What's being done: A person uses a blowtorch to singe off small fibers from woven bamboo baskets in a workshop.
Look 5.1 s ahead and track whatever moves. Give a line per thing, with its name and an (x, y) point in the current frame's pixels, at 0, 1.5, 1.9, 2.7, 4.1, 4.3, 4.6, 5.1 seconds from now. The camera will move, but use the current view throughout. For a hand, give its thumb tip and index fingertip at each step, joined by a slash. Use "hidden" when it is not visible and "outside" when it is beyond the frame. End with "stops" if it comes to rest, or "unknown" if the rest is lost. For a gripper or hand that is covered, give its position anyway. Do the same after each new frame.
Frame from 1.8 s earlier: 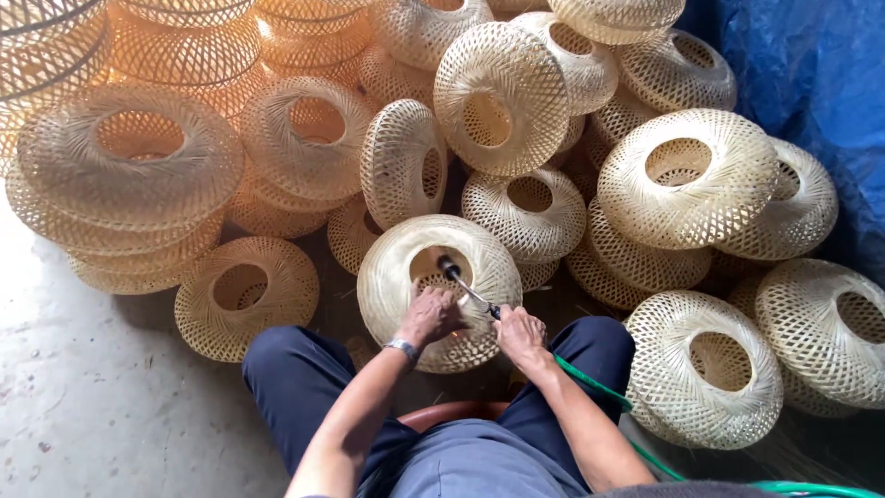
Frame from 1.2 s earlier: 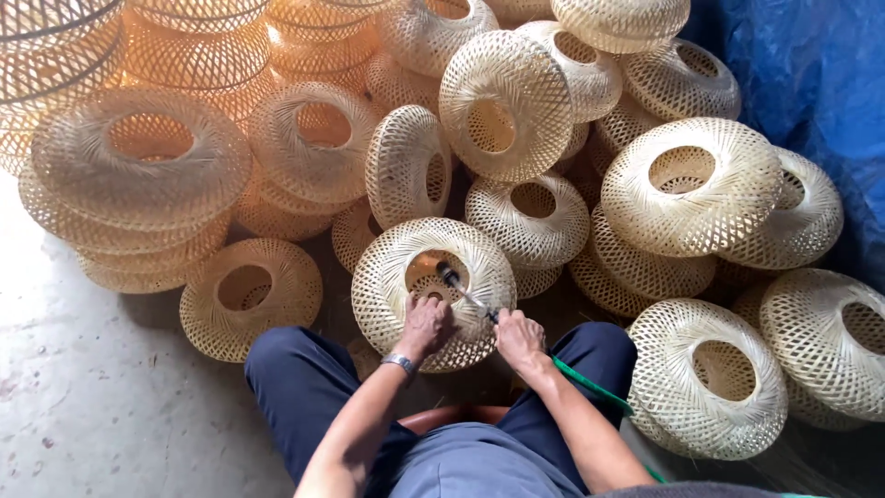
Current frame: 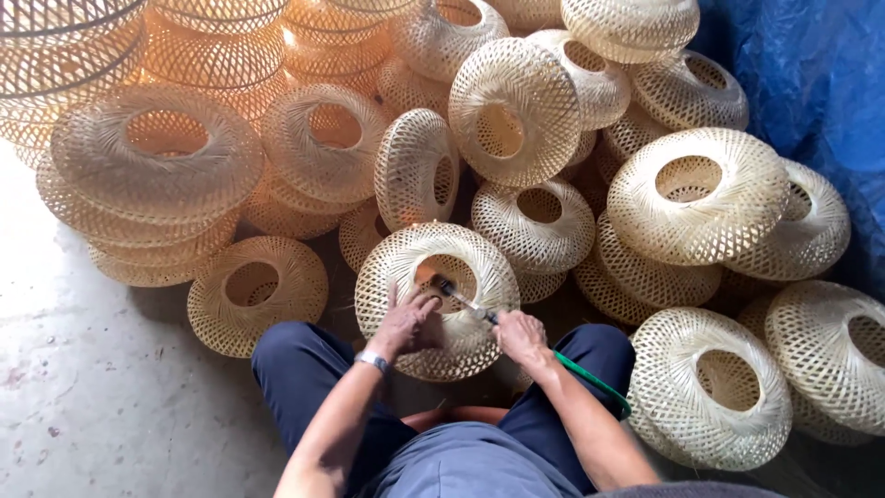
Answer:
round woven bamboo basket: (437, 300) (430, 299) (431, 294) (443, 291) (414, 251) (420, 239) (412, 241) (421, 230)
gas blowtorch with green hose: (473, 307) (476, 297) (472, 293) (483, 285) (497, 274) (490, 281) (492, 274) (499, 256)
left hand: (435, 336)/(437, 298) (454, 336)/(440, 296) (448, 319)/(451, 295) (444, 347)/(451, 296) (467, 316)/(463, 291) (451, 315)/(450, 294) (443, 305)/(455, 284) (443, 300)/(449, 286)
right hand: (495, 324)/(503, 317) (497, 318)/(506, 312) (492, 315)/(499, 312) (506, 311)/(509, 306) (517, 287)/(517, 286) (511, 296)/(517, 294) (509, 289)/(520, 288) (526, 273)/(527, 272)

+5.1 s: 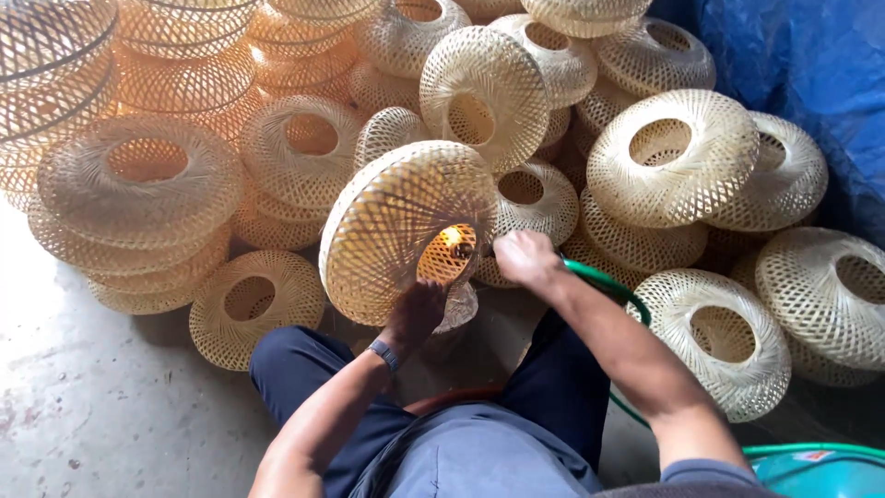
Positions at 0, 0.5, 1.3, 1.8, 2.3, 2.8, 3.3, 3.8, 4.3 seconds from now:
round woven bamboo basket: (408, 232) (409, 225) (419, 235) (442, 240) (415, 238) (440, 245) (428, 253) (364, 221) (353, 226)
gas blowtorch with green hose: (485, 250) (479, 274) (479, 250) (463, 278) (468, 273) (471, 290) (488, 256) (565, 267) (537, 265)
left hand: (436, 299)/(441, 285) (420, 303)/(438, 282) (424, 308)/(448, 285) (424, 317)/(443, 296) (420, 311)/(436, 289) (428, 318)/(447, 298) (438, 333)/(445, 304) (390, 304)/(380, 256) (302, 218)/(326, 220)
right hand: (513, 264)/(515, 263) (507, 283)/(526, 284) (503, 268)/(512, 269) (493, 295)/(504, 293) (501, 297)/(514, 293) (499, 300)/(509, 293) (504, 291)/(517, 286) (606, 318)/(605, 318) (573, 313)/(569, 304)

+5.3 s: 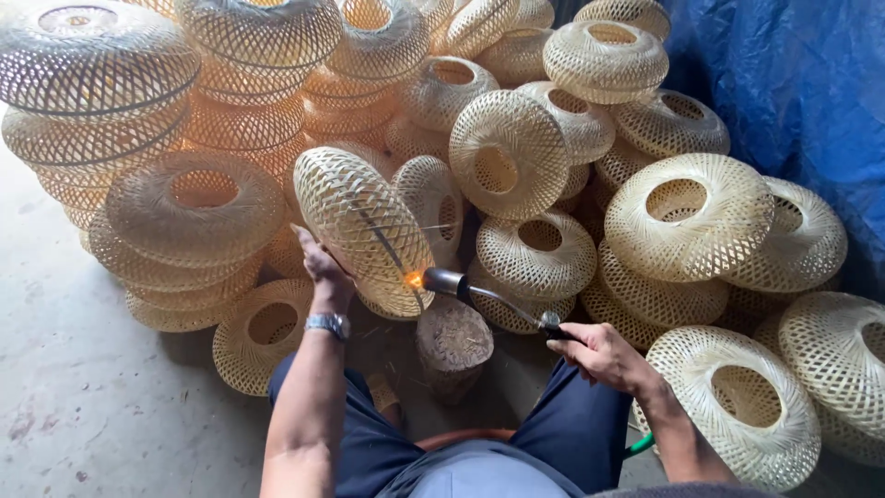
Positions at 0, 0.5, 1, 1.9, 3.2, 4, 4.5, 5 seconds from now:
round woven bamboo basket: (364, 231) (350, 230) (351, 229) (337, 209) (339, 190) (371, 223) (354, 200) (345, 204)
gas blowtorch with green hose: (513, 307) (508, 301) (511, 298) (494, 326) (515, 282) (521, 291) (512, 285) (505, 299)
left hand: (279, 218)/(309, 213) (303, 234)/(324, 226) (290, 241)/(315, 229) (289, 222)/(313, 212) (268, 209)/(302, 191) (293, 205)/(341, 208) (270, 210)/(321, 194) (277, 203)/(315, 202)
right hand: (553, 341)/(554, 348) (549, 339)/(550, 342) (547, 337)/(549, 340) (526, 357)/(529, 352) (550, 333)/(544, 323) (553, 334)/(555, 343) (549, 335)/(544, 331) (543, 337)/(547, 344)

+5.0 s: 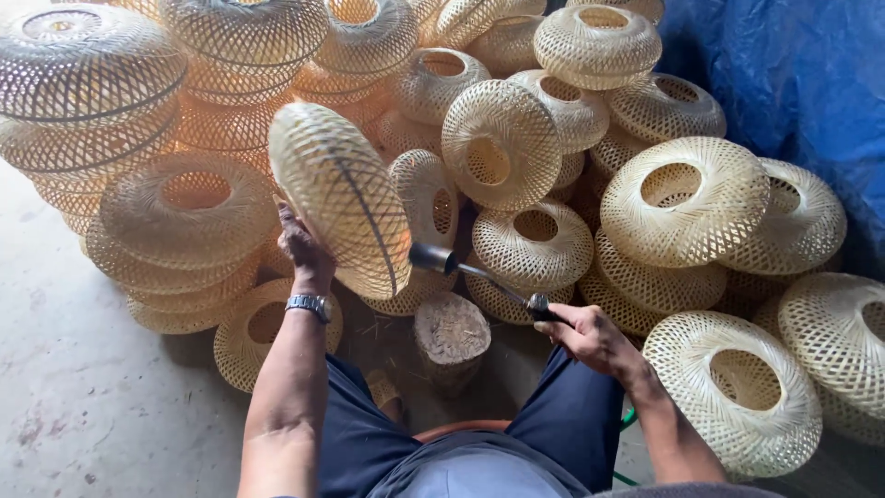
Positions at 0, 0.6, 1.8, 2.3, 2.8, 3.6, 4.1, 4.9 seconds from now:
round woven bamboo basket: (340, 201) (307, 192) (324, 166) (314, 176) (317, 194) (394, 266) (392, 278) (385, 260)
gas blowtorch with green hose: (503, 288) (490, 302) (518, 271) (494, 291) (520, 282) (581, 244) (578, 245) (543, 253)
left hand: (272, 202)/(310, 200) (277, 203)/(292, 219) (263, 197)/(291, 175) (250, 207)/(273, 167) (249, 216)/(276, 181) (324, 239)/(349, 241) (413, 293)/(390, 284) (385, 256)/(367, 271)
right hand: (542, 324)/(547, 332) (526, 334)/(523, 330) (548, 317)/(544, 308) (522, 327)/(520, 319) (550, 318)/(547, 322) (620, 274)/(618, 288) (628, 273)/(628, 290) (591, 291)/(587, 287)

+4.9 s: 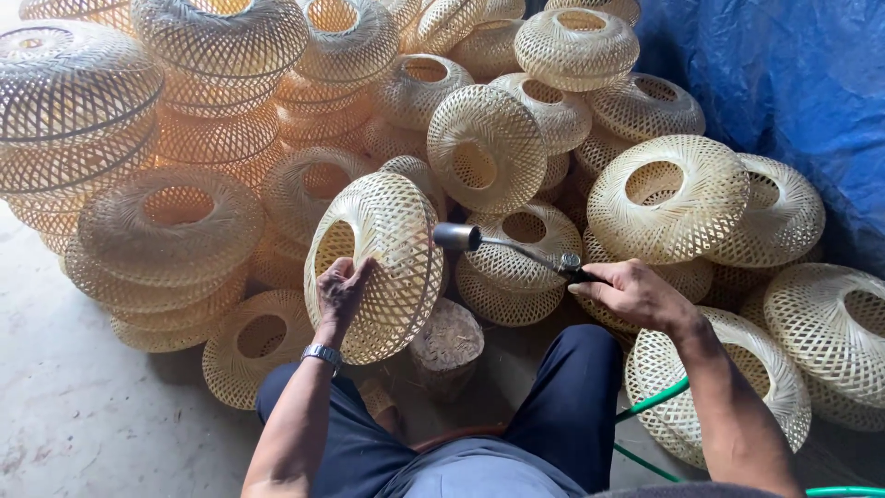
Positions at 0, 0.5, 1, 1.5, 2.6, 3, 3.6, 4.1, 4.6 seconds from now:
round woven bamboo basket: (373, 267) (368, 263) (354, 244) (346, 241) (348, 251) (356, 258) (370, 270) (371, 280) (364, 282)
gas blowtorch with green hose: (530, 255) (506, 271) (515, 287) (513, 324) (501, 268) (507, 266) (520, 223) (536, 222) (534, 225)
left hand: (373, 263)/(355, 279) (357, 250)/(363, 259) (313, 241)/(328, 246) (285, 244)/(301, 235) (299, 236)/(313, 244) (302, 240)/(319, 238) (318, 251)/(329, 230) (294, 276)/(333, 266) (301, 312)/(328, 294)
right hand: (577, 290)/(573, 287) (548, 306)/(553, 299) (556, 326)/(560, 319) (550, 354)/(552, 350) (548, 312)/(548, 302) (551, 299)/(552, 302) (580, 250)/(570, 250) (585, 255)/(582, 251) (577, 256)/(571, 255)

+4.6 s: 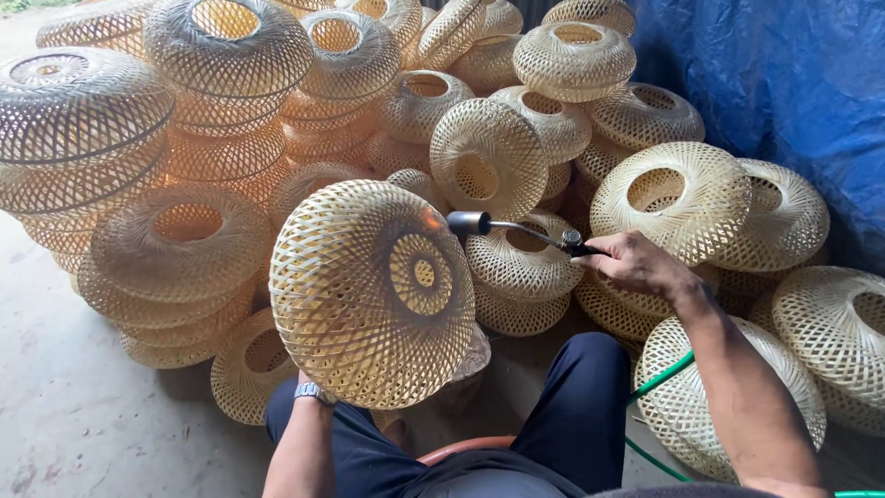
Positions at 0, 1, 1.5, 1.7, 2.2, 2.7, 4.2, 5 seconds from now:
round woven bamboo basket: (372, 293) (329, 271) (354, 276) (350, 276) (323, 264) (340, 267) (373, 287) (328, 270)
gas blowtorch with green hose: (536, 232) (536, 288) (505, 243) (499, 265) (524, 298) (511, 284) (487, 234) (522, 307)
left hand: (311, 324)/(337, 306) (307, 331)/(334, 307) (300, 316)/(327, 289) (296, 315)/(325, 288) (284, 316)/(307, 290) (277, 310)/(312, 283) (293, 317)/(334, 294) (268, 310)/(299, 275)
right hand: (580, 262)/(575, 261) (587, 312)/(584, 321) (555, 267)/(550, 269) (555, 280)/(549, 280) (578, 320)/(571, 323) (564, 305)/(566, 310) (546, 264)/(541, 266) (581, 328)/(580, 338)

